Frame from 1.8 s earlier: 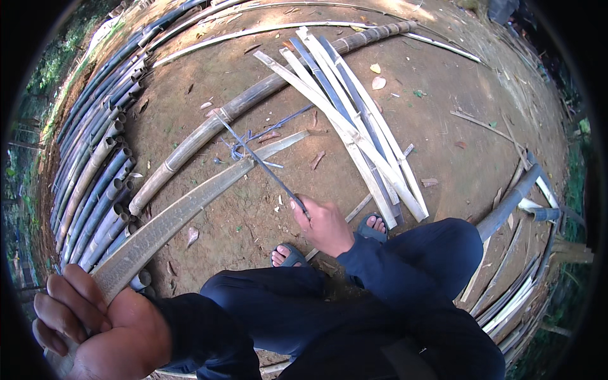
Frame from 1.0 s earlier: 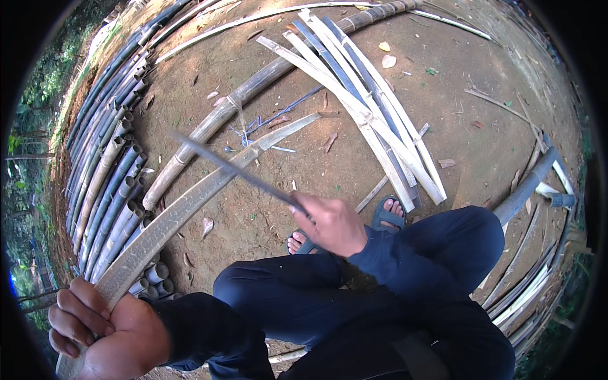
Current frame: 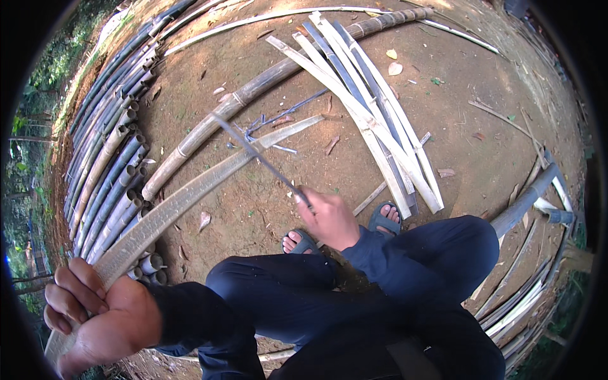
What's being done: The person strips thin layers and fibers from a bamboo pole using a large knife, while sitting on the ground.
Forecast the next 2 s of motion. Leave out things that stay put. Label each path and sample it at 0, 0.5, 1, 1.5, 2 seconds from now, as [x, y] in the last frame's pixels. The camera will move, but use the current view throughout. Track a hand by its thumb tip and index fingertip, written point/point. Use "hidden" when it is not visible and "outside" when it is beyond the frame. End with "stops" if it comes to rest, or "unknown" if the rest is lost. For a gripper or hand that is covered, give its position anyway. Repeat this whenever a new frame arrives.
large knife with wooden handle: [277, 175] [304, 171] [298, 175] [234, 218] [305, 165]
long split bamboo strip: [181, 202] [198, 217] [188, 227] [189, 240] [198, 231]
right hand: [299, 204]/[300, 196] [319, 193]/[322, 188] [308, 201]/[302, 181] [277, 230]/[260, 206] [320, 183]/[314, 166]

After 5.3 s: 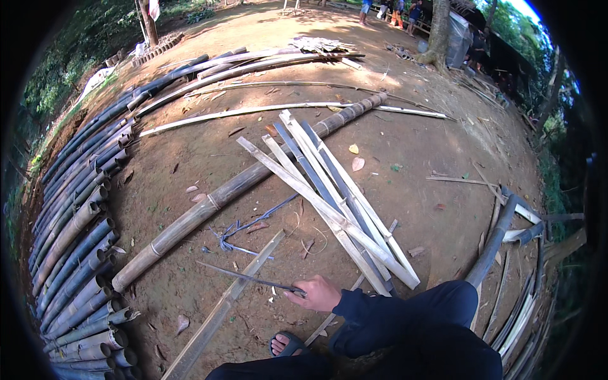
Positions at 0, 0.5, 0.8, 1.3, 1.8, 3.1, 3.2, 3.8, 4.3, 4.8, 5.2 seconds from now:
large knife with wooden handle: [269, 283] [280, 271] [306, 253] [294, 258] [303, 242] [337, 212] [351, 196] [378, 95] [316, 226] [315, 252] [327, 277]
long split bamboo strip: hidden hidden [195, 337] [191, 339] [190, 340] [239, 363] [240, 356] [293, 328] [304, 309] [306, 314] [308, 303]
right hand: [292, 291]/[301, 290] [298, 280]/[307, 279] [318, 270]/[325, 270] [309, 272]/[314, 271] [314, 260]/[320, 258] [315, 220]/[319, 227] [326, 204]/[329, 208] [342, 120]/[346, 129] [352, 247]/[344, 207] [353, 264]/[352, 250] [357, 263]/[358, 259]

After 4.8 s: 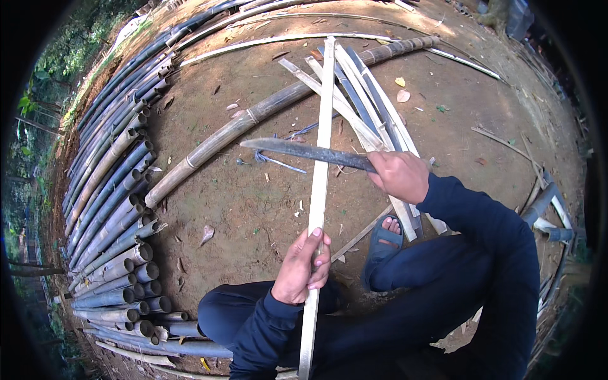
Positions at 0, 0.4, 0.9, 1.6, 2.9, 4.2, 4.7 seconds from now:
large knife with wooden handle: [337, 158] [345, 185] [346, 167] [356, 163] [431, 121] [441, 103] [338, 179]
long split bamboo strip: [316, 218] [319, 206] [305, 205] [328, 233] [349, 225] [328, 234] [321, 233]
left hand: [315, 231]/[327, 240] [318, 217]/[329, 226] [300, 232]/[311, 241] [321, 257]/[330, 269] [328, 282]/[335, 292] [334, 266]/[329, 280] [316, 251]/[334, 255]
right hand: [375, 178]/[375, 162] [379, 176]/[381, 172] [376, 173]/[381, 164] [390, 152]/[395, 146] [439, 133]/[444, 135] [427, 113]/[429, 117] [367, 190]/[361, 165]

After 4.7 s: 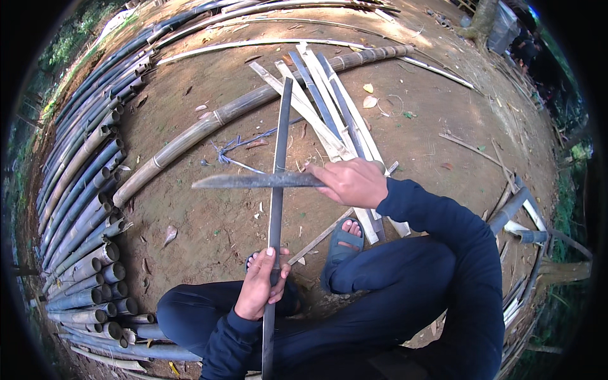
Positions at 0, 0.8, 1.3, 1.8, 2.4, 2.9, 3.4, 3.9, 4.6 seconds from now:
large knife with wooden handle: [293, 180] [290, 209] [290, 221] [266, 239] [280, 231] [286, 218] [283, 237] [296, 200] [311, 185]
long split bamboo strip: [275, 233] [270, 244] [272, 229] [259, 226] [262, 220] [271, 237] [274, 227] [277, 242] [288, 251]
left hand: [269, 250]/[288, 255] [275, 258]/[283, 265] [274, 260]/[278, 273] [258, 246]/[266, 254] [264, 239]/[273, 245] [274, 250]/[282, 250] [279, 256]/[282, 258] [281, 259]/[283, 259] [288, 274]/[289, 272]
right hand: [322, 191]/[315, 166] [313, 217]/[319, 201] [307, 232]/[322, 214] [284, 253]/[296, 236] [289, 246]/[310, 221] [302, 220]/[324, 201] [298, 245]/[320, 220] [310, 209]/[332, 197] [328, 193]/[345, 184]

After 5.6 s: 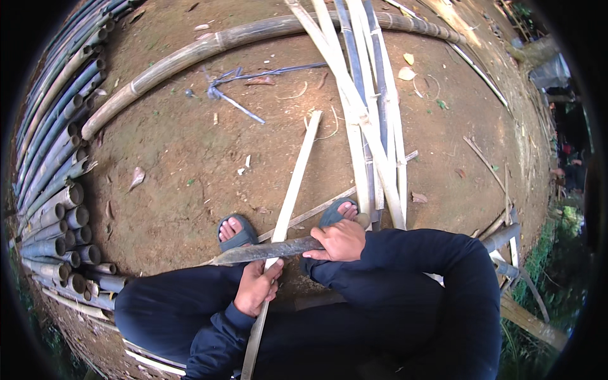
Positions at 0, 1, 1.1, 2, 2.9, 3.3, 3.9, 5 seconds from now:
large knife with wooden handle: [293, 247] [288, 212] [292, 204] [327, 151] [317, 167] [330, 154] [326, 150] [313, 156]
long split bamboo strip: [275, 255] [273, 245] [270, 245] [274, 244] [271, 248] [270, 247] [267, 249] [262, 254]
left hand: [282, 261]/[279, 266] [264, 254]/[272, 267] [263, 253]/[269, 268] [267, 252]/[275, 267] [265, 254]/[274, 268] [265, 255]/[272, 268] [259, 262]/[266, 275] [254, 264]/[261, 278]
right hand: [308, 248]/[322, 231] [303, 219]/[319, 210] [307, 214]/[323, 204] [335, 161]/[351, 167] [322, 185]/[338, 182] [332, 165]/[349, 170] [328, 166]/[346, 172] [322, 156]/[338, 169]

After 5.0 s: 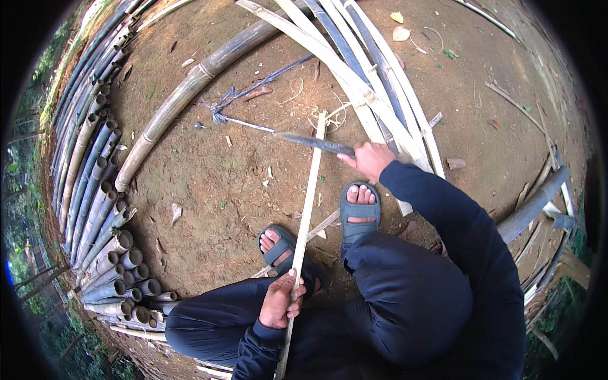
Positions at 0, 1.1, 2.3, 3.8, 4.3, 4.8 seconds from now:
large knife with wooden handle: [334, 147] [330, 148] [331, 115] [282, 66] [259, 34] [301, 2]
long split bamboo strip: [298, 256] [293, 261] [283, 264] [105, 229] [188, 209] [232, 248]
left hand: [291, 268]/[301, 280] [293, 280]/[300, 273] [287, 274]/[291, 267] [121, 213]/[95, 210] [222, 350]/[199, 335] [228, 260]/[252, 275]
right hand: [343, 144]/[364, 154] [334, 165]/[357, 172] [338, 129]/[355, 143] [230, 67]/[255, 86] [210, 61]/[239, 50] [264, 23]/[279, 53]

